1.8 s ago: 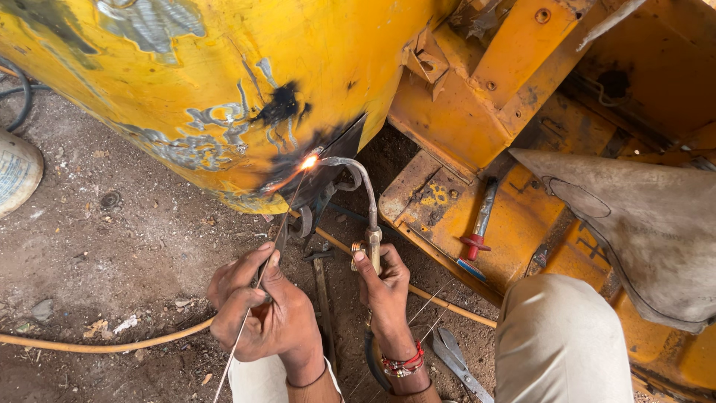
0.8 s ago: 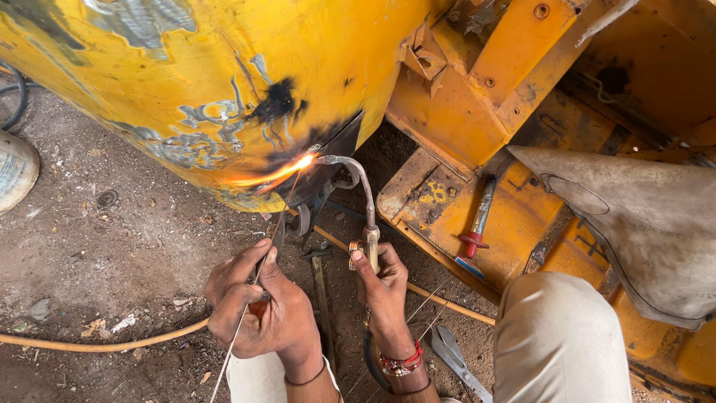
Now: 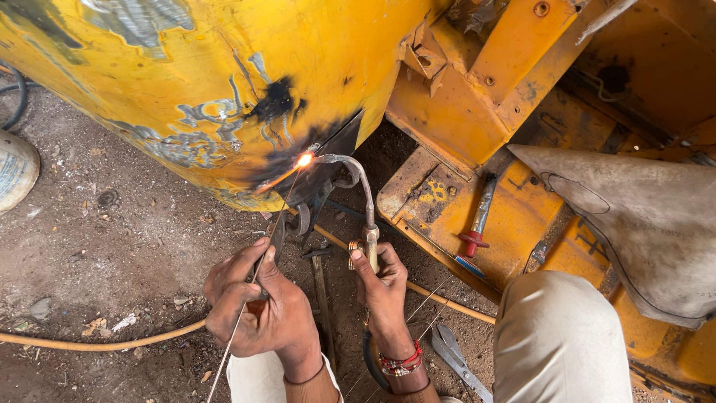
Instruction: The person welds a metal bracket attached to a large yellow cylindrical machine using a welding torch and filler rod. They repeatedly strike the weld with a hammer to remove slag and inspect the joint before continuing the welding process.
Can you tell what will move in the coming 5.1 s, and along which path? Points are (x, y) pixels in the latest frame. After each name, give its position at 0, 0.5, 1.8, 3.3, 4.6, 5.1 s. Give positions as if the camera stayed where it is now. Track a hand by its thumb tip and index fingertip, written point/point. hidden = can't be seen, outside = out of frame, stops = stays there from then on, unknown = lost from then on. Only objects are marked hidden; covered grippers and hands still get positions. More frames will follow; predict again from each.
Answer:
brass gas welding torch with curved neck: (371, 235) (370, 235) (386, 283) outside hidden hidden
thin metal filler rod: (254, 282) (253, 282) outside outside hidden hidden
wooden-handled hammer: (321, 291) (321, 291) (321, 291) (334, 316) (340, 218) (335, 237)
left hand: (265, 248)/(247, 278) (264, 247)/(246, 277) (312, 368)/(305, 342) outside unknown
right hand: (356, 253)/(360, 260) (354, 254)/(357, 259) (357, 321)/(368, 279) (312, 308)/(324, 288) (325, 233)/(335, 212) (317, 235)/(322, 230)

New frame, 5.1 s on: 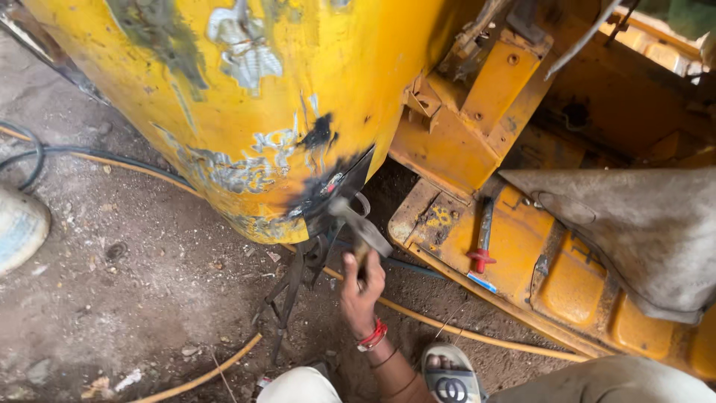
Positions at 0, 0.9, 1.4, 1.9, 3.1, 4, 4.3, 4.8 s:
brass gas welding torch with curved neck: hidden hidden outside outside outside (328, 336) (497, 314) (381, 269)
thin metal filler rod: hidden (242, 378) (240, 378) (246, 377) (257, 367) (294, 342) (236, 326) (204, 366)
wooden-handled hammer: (360, 246) (362, 315) (351, 330) (351, 284) (336, 257) (345, 306) (348, 320) (348, 320)
right hand: (345, 243)/(349, 239) (364, 323)/(363, 307) (351, 342)/(349, 324) (354, 278)/(352, 257) (340, 263)/(337, 244) (341, 369)/(357, 329) (441, 323)/(455, 324) (352, 288)/(363, 300)

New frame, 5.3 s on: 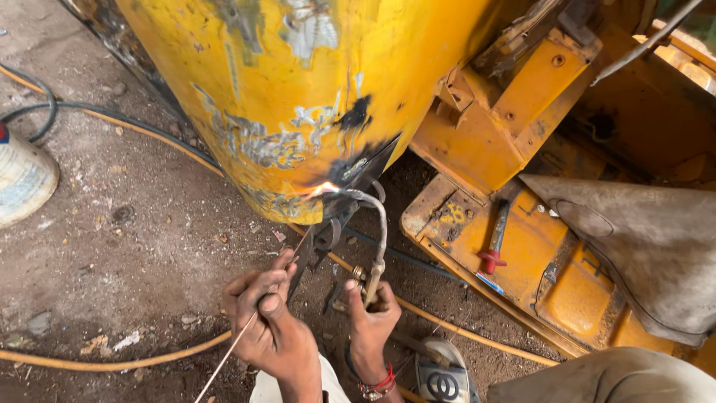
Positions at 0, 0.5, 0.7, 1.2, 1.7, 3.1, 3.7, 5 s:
thin metal filler rod: (255, 313) (260, 308) (266, 308) (278, 298) (282, 294) (286, 292) stops
left hand: (264, 288)/(278, 271) (281, 277)/(270, 280) (289, 273)/(280, 281) (293, 271)/(284, 291) (292, 276)/(284, 298) (296, 273)/(288, 295) (296, 272)/(289, 293) (298, 270)/(294, 292)
right hand: (353, 279)/(361, 292) (358, 280)/(370, 268) (358, 279)/(369, 267) (354, 279)/(365, 272) (353, 278)/(361, 294) (358, 275)/(364, 268) stops

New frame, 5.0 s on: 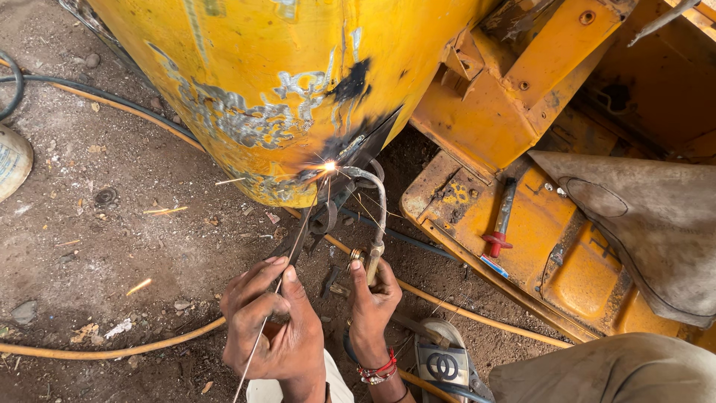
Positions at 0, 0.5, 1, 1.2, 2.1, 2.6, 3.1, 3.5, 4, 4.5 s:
left hand: (288, 267)/(282, 293) (290, 265)/(284, 292) (289, 264)/(284, 288) (289, 263)/(283, 288) (290, 263)/(285, 288) (291, 262)/(284, 286) (291, 261)/(283, 285) (290, 260)/(282, 283) (292, 261)/(286, 283) (295, 257)/(288, 279)

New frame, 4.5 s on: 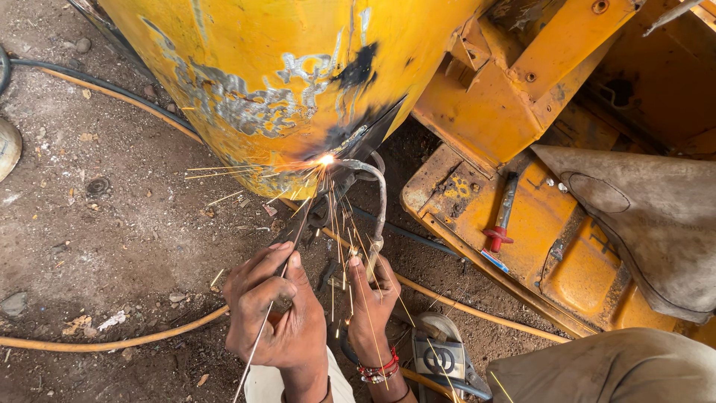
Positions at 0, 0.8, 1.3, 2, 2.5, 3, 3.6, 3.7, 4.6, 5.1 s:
brass gas welding torch with curved neck: (376, 244) (374, 245) (375, 244) (374, 245) (373, 245) (373, 246) (375, 246) (386, 252) (418, 271) (371, 279)
thin metal filler rod: (279, 284) (279, 284) (278, 284) (275, 286) (275, 286) (272, 286) (268, 290) (246, 302) (125, 324) (107, 350)
left hand: (294, 254)/(287, 277) (293, 256)/(286, 279) (290, 258)/(287, 283) (288, 257)/(284, 280) (286, 256)/(283, 282) (285, 258)/(281, 284) (275, 269)/(269, 295) (254, 279)/(246, 306) (130, 311)/(126, 337) (110, 330)/(110, 356)
right hand: (355, 261)/(356, 265) (354, 261)/(354, 264) (354, 260)/(355, 262) (354, 261)/(354, 264) (353, 263)/(354, 264) (353, 262)/(355, 261) (356, 263)/(357, 259) (362, 269)/(367, 257) (378, 313)/(388, 288) (368, 323)/(372, 341)

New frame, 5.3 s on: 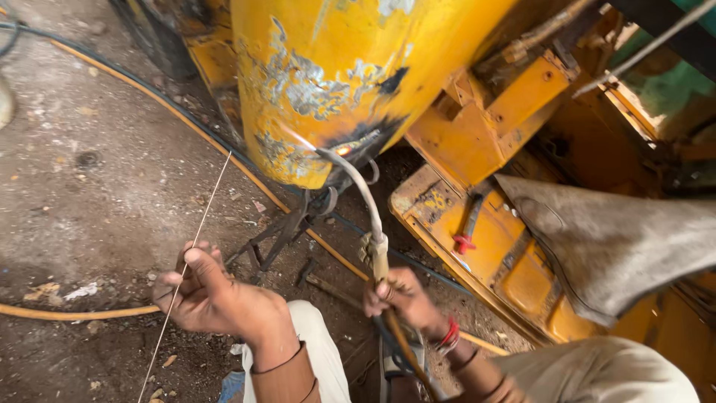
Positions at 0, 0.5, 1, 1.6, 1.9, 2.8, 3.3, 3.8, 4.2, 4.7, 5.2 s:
brass gas welding torch with curved neck: (378, 244) (452, 238) (399, 265) (394, 249) (395, 247) (375, 259) (371, 260) stops
thin metal filler rod: (182, 274) (224, 294) (270, 276) (283, 258) (286, 258) (292, 257) stops
left hand: (193, 250)/(183, 271) (251, 240)/(242, 258) (284, 251)/(281, 263) (289, 250)/(286, 264) (294, 246)/(291, 262) (298, 250)/(286, 261) (299, 252)/(288, 264) (301, 252)/(289, 265) stops
right hand: (381, 288)/(383, 304) (455, 275)/(463, 286) (401, 293)/(403, 310) (396, 279)/(399, 297) (395, 278)/(398, 297) (384, 281)/(399, 296) (383, 280)/(396, 294) (383, 279)/(396, 290) (383, 279)/(394, 290) (383, 279)/(392, 286) (382, 279)/(389, 286)

